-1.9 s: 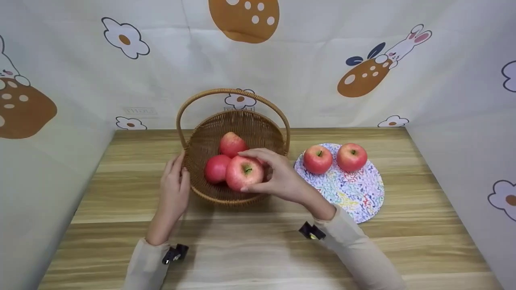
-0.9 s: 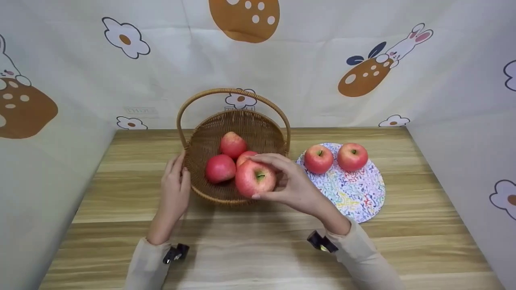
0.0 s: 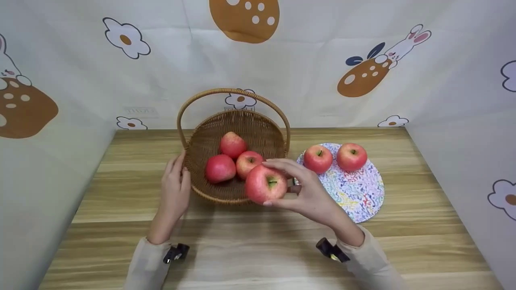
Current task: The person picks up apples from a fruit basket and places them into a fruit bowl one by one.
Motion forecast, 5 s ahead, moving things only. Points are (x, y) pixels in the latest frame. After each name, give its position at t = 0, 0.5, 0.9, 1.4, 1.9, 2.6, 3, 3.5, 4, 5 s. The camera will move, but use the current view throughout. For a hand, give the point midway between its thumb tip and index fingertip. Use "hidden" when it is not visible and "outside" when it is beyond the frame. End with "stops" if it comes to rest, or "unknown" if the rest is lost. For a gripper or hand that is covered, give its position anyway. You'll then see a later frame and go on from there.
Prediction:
red apple: (266, 184) (273, 187) (279, 190) (286, 190) (296, 188) (312, 184) (319, 183) (324, 183) (328, 180) (336, 176)
right hand: (259, 186) (268, 189) (272, 192) (280, 192) (291, 190) (309, 185) (314, 185) (320, 184) (324, 182) (333, 176)

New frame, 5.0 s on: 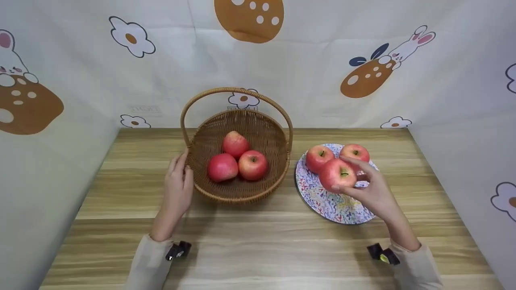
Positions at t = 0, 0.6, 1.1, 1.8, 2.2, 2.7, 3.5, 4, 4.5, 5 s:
red apple: (338, 176) (344, 175) (351, 176) (361, 179) (366, 180) (369, 181) stops
right hand: (335, 176) (342, 174) (350, 174) (359, 176) (362, 177) (367, 179) (369, 179) (369, 177) (369, 172) (371, 168)

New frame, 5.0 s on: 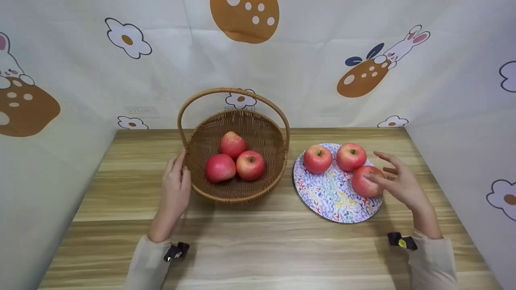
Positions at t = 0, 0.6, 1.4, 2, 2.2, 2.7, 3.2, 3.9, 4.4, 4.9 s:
right hand: (368, 167) (365, 163) (353, 165) (343, 169) (339, 170) (329, 172) (317, 171) (293, 168) (284, 165) (273, 161)

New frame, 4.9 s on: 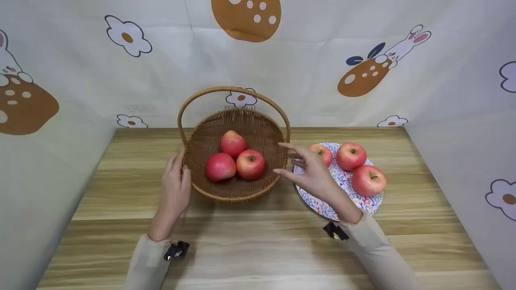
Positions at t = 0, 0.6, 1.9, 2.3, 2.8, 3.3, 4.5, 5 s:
right hand: (274, 160) (263, 158) (249, 154) (245, 151) (241, 150) (242, 152) (244, 165) (244, 164)

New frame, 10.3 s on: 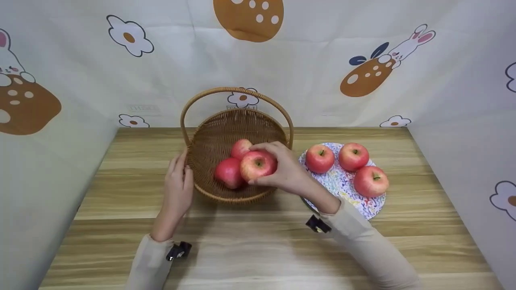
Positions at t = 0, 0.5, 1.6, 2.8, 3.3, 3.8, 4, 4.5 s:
red apple: (258, 167) (261, 168) (268, 172) (279, 181) (286, 186) (292, 189) (294, 189) (298, 190)
right hand: (247, 168) (250, 168) (257, 173) (269, 182) (276, 188) (282, 191) (284, 192) (288, 191)

